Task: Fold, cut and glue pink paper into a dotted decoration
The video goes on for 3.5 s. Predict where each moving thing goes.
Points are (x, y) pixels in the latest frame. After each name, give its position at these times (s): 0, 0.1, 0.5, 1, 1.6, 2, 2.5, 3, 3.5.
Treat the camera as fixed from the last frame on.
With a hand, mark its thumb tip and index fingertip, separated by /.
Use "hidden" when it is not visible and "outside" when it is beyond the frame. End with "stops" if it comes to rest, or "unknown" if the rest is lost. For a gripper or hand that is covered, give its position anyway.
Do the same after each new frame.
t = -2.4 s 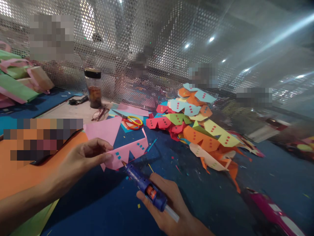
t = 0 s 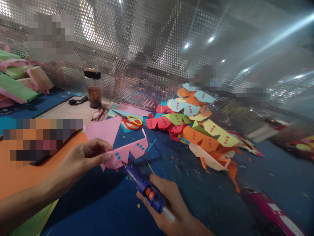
pink paper decoration with blue dots: (126, 153) (126, 153) (126, 153) (126, 153) (126, 153) (126, 152) (124, 149) (118, 137) (116, 135)
blue hot glue gun: (145, 187) (147, 187) (150, 186) (146, 186) (145, 186) (150, 185) (163, 183) (166, 179) (155, 182)
left hand: (113, 153)/(110, 151) (113, 153)/(110, 150) (113, 153)/(110, 151) (114, 153)/(111, 152) (113, 153)/(110, 152) (113, 152)/(110, 151) (113, 151)/(109, 149) (106, 141)/(103, 138) (105, 138)/(101, 135)
right hand: (143, 193)/(150, 201) (144, 193)/(151, 200) (143, 190)/(149, 196) (138, 194)/(145, 197) (143, 193)/(145, 196) (141, 191)/(148, 199) (150, 186)/(153, 195) (154, 187)/(154, 186) (150, 192)/(153, 199)

